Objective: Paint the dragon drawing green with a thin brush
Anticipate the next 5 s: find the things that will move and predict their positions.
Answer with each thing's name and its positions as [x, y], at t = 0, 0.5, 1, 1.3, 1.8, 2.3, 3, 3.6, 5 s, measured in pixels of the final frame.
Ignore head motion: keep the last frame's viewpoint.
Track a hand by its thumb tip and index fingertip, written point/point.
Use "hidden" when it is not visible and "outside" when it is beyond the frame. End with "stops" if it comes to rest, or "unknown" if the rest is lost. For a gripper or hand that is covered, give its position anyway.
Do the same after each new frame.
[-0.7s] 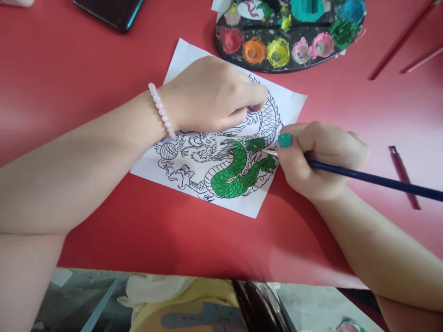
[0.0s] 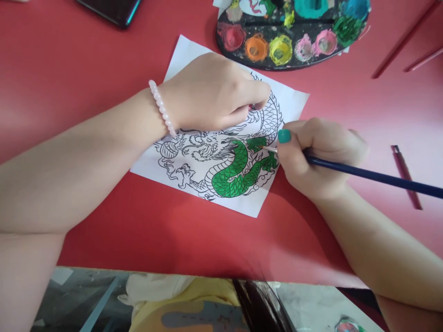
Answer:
long dark blue paintbrush: [367, 174] [369, 171] [365, 172] [366, 172] [363, 169] [377, 175] [375, 158] [376, 160] [380, 163]
right hand: [277, 139]/[307, 159] [285, 139]/[315, 161] [283, 140]/[311, 162] [281, 141]/[310, 163] [283, 139]/[310, 160] [283, 139]/[296, 156] [276, 134]/[291, 155] [273, 135]/[292, 158] [276, 135]/[293, 159]

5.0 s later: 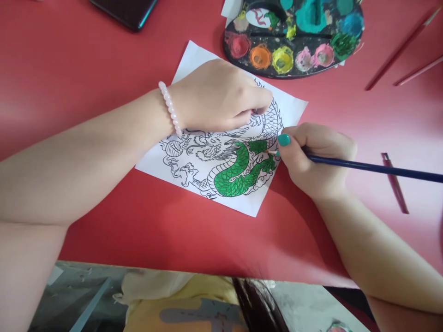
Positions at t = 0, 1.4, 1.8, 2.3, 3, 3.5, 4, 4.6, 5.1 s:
long dark blue paintbrush: [370, 167] [369, 169] [364, 171] [359, 173] [351, 177] [353, 174] [354, 176] [418, 163] outside
right hand: [277, 138]/[292, 162] [277, 138]/[291, 159] [272, 141]/[287, 161] [269, 141]/[286, 160] [257, 152]/[278, 162] [266, 144]/[283, 161] [263, 145]/[282, 162] [287, 125]/[298, 153] [281, 124]/[303, 146]

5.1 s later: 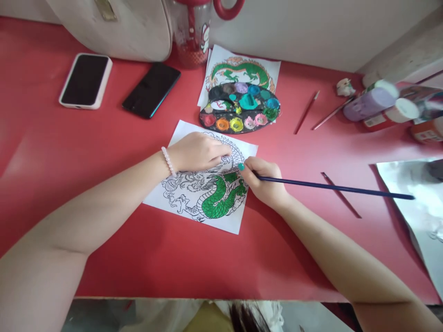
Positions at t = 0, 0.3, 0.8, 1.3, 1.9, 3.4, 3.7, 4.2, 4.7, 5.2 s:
long dark blue paintbrush: [324, 186] [329, 183] [319, 191] [316, 181] [309, 182] [311, 178] [313, 175] [306, 177] [312, 174] [316, 192]
partly green dragon line drawing sheet: [203, 175] [205, 177] [209, 185] stops
left hand: [220, 156]/[226, 156] [225, 166]/[235, 158] [225, 163]/[231, 160] [224, 161]/[232, 159] [223, 160]/[231, 159] [225, 136]/[220, 146] [225, 137]/[219, 146] [225, 139]/[219, 147] [226, 139]/[217, 148] [225, 141]/[217, 151]
right hand: [241, 167]/[256, 179] [257, 156]/[264, 173] [247, 169]/[255, 178] [250, 166]/[264, 175] [250, 167]/[263, 176] [250, 166]/[262, 175] [250, 166]/[262, 175] [247, 167]/[262, 176] [251, 164]/[265, 174] [249, 169]/[260, 172]

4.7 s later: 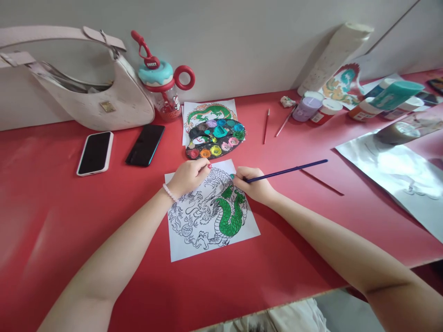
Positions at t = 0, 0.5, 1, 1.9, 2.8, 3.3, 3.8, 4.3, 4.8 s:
long dark blue paintbrush: [278, 173] [286, 186] [289, 184] [289, 185] [290, 182] [295, 159] [274, 142] [274, 142] [282, 138]
right hand: [235, 179]/[247, 184] [234, 183]/[242, 183] [235, 183]/[247, 186] [237, 184]/[248, 187] [237, 183]/[248, 187] [246, 149]/[253, 157] [247, 127]/[245, 139] [248, 126]/[246, 138] [251, 129]/[253, 136]

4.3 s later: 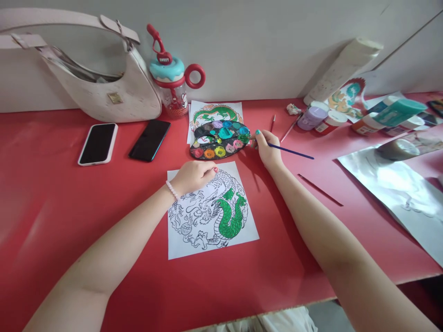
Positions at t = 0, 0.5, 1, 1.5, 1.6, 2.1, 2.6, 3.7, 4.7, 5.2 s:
long dark blue paintbrush: [280, 148] [287, 145] [290, 146] [292, 175] [296, 178] [296, 197] [291, 206] [291, 204] [288, 196] [286, 196]
left hand: [214, 169]/[216, 173] [213, 169]/[217, 171] [216, 173]/[218, 169] [216, 173]/[216, 167] [217, 174]/[217, 165] [221, 182]/[219, 170] [220, 189]/[220, 180] [216, 185]/[218, 175] [213, 190]/[219, 182] [213, 190]/[219, 184]
right hand: [255, 129]/[251, 141] [258, 133]/[259, 140] [262, 134]/[261, 145] [258, 163]/[259, 174] [260, 166]/[260, 177] [258, 186]/[255, 194] [252, 198]/[255, 206] [246, 203]/[256, 206] [246, 197]/[260, 205] [248, 198]/[260, 206]

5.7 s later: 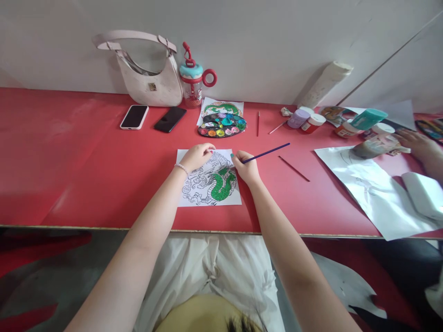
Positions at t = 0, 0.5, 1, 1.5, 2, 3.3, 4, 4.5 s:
left hand: [210, 153]/[215, 151] [211, 153]/[215, 151] [212, 153]/[216, 151] [211, 154]/[215, 151] [211, 153]/[216, 151] [211, 153]/[215, 152] [213, 148]/[211, 151] [208, 134]/[207, 140]

